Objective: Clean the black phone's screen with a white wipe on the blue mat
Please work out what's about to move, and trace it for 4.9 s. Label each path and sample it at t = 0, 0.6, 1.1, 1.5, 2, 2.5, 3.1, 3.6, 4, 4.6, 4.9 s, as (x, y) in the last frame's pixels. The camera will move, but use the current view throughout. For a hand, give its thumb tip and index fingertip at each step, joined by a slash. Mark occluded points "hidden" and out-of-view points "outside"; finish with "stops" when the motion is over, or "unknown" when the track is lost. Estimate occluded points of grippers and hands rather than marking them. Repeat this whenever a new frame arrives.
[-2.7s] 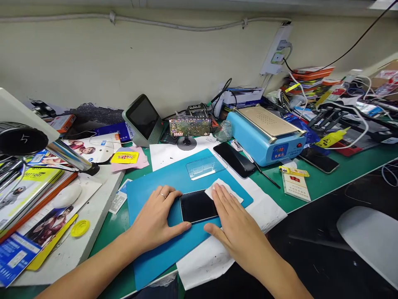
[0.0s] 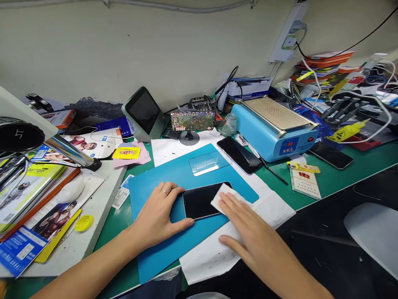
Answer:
white wipe: (227, 199) (178, 176) stops
clear glass screen protector: (208, 163) (208, 163) (209, 163) (221, 177) (194, 225) (174, 232) (207, 200) stops
left hand: (192, 218)/(186, 193) (192, 217)/(188, 193) (193, 217)/(188, 193) (195, 220)/(185, 180) (193, 232)/(187, 190) (193, 247)/(186, 191) (194, 225)/(189, 185) (191, 216)/(190, 188) stops
right hand: (219, 232)/(214, 201) (193, 177)/(179, 166) (222, 167)/(213, 152) (229, 185)/(224, 159) (200, 244)/(203, 205) (176, 241)/(174, 199) (217, 209)/(205, 193) (212, 211)/(199, 197) (212, 211)/(200, 198) (236, 188)/(228, 173) (228, 197)/(224, 180)

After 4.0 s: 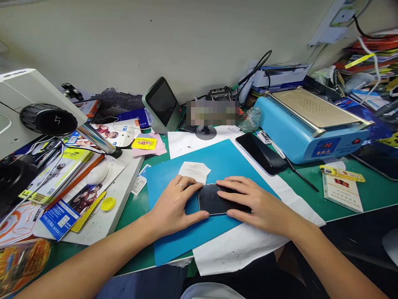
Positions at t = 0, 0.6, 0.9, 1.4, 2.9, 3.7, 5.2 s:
white wipe: (194, 173) (194, 173) (194, 173) (194, 173) (194, 173) (193, 172) (239, 191)
left hand: (207, 211)/(206, 185) (208, 212)/(206, 185) (208, 211)/(207, 186) (208, 212)/(207, 186) (205, 209)/(207, 187) (207, 211)/(207, 188) (212, 219)/(205, 194)
right hand: (229, 210)/(217, 195) (258, 190)/(250, 173) (248, 199)/(243, 180) (248, 200)/(244, 180) (215, 206)/(203, 199) (206, 165)/(204, 167) (245, 228)/(237, 200)

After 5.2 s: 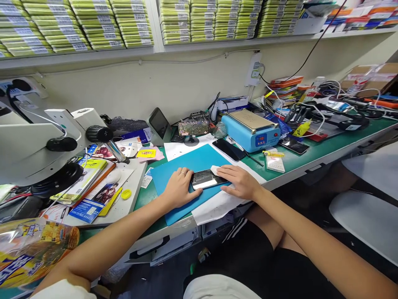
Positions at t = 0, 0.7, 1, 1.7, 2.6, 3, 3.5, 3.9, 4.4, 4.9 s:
white wipe: (216, 170) (210, 168) (201, 171) (207, 169) (199, 171) (199, 173) (205, 167) (221, 167) (206, 166) (216, 164)
right hand: (221, 187)/(215, 174) (217, 181)/(210, 172) (211, 186)/(202, 173) (210, 184)/(205, 173) (189, 191)/(190, 177) (190, 191)/(190, 178) (205, 182)/(199, 170) (225, 186)/(218, 168) (202, 188)/(203, 172) (214, 182)/(213, 167)

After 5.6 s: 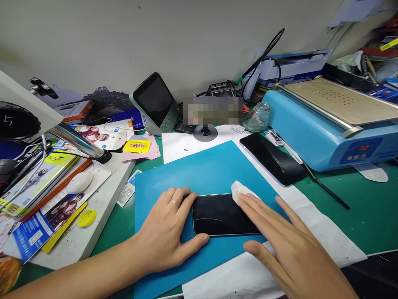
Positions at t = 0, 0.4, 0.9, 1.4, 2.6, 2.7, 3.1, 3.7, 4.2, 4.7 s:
white wipe: (243, 194) (252, 202) (227, 194) (197, 215) (225, 174) stops
clear glass screen protector: (228, 214) (228, 214) (228, 214) (228, 214) (228, 214) (228, 214) (228, 210) (225, 212) (221, 213) (238, 212)
left hand: (204, 234)/(199, 197) (205, 235)/(199, 197) (207, 235)/(198, 191) (208, 243)/(198, 186) (207, 240)/(194, 199) (207, 238)/(195, 199) (206, 238)/(196, 187) (208, 242)/(197, 184) (206, 232)/(199, 188) (210, 244)/(203, 193)
right hand: (238, 237)/(234, 196) (247, 249)/(245, 205) (215, 248)/(218, 204) (193, 280)/(192, 230) (196, 208)/(192, 210) (196, 205)/(190, 211) (190, 203)/(191, 207) (186, 204)/(191, 202) (204, 224)/(202, 206) (259, 237)/(247, 199)

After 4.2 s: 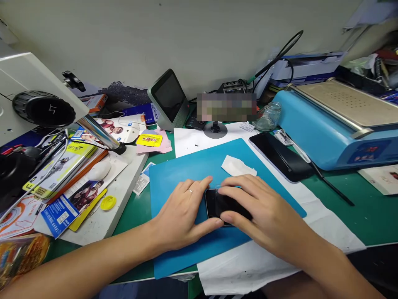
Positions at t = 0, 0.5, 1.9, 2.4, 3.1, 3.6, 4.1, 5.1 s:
white wipe: (238, 168) (238, 168) (257, 201) (237, 189) (263, 196) (217, 210) (216, 201) (223, 206)
clear glass screen protector: (236, 203) (248, 205) (206, 167) stops
left hand: (221, 220)/(216, 180) (225, 230)/(218, 186) (219, 225)/(212, 204) (223, 229)/(216, 197) (228, 244)/(218, 183) (223, 271)/(214, 175) (215, 261)/(213, 173) (209, 261)/(214, 176)
right hand: (223, 211)/(219, 196) (270, 227)/(260, 193) (275, 219)/(266, 212) (211, 248)/(221, 194) (248, 237)/(248, 198) (217, 252)/(203, 221) (203, 241)/(198, 205) (210, 255)/(208, 217)

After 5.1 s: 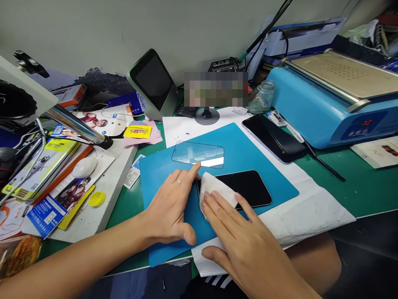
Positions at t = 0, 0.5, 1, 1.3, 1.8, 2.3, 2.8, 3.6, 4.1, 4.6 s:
white wipe: (216, 192) (259, 174) (229, 173) (228, 176) (262, 161) (259, 157) (257, 153) stops
clear glass screen protector: (198, 154) (198, 154) (198, 154) (198, 154) (198, 154) (198, 154) (223, 161) (228, 185) (229, 189) (229, 189)
left hand: (198, 247)/(204, 162) (216, 231)/(208, 165) (218, 218)/(210, 167) (207, 212)/(211, 172) (216, 213)/(209, 177) (213, 213)/(207, 181) (209, 205)/(199, 177) (210, 207)/(208, 173) (210, 210)/(207, 175) (210, 208)/(206, 176)
right hand: (204, 240)/(201, 204) (242, 209)/(243, 173) (213, 214)/(214, 178) (221, 205)/(217, 178) (274, 158)/(264, 153) (208, 167)/(213, 153) (258, 162)/(246, 162) (251, 194)/(241, 169) (252, 200)/(241, 166) (251, 199)/(241, 169)

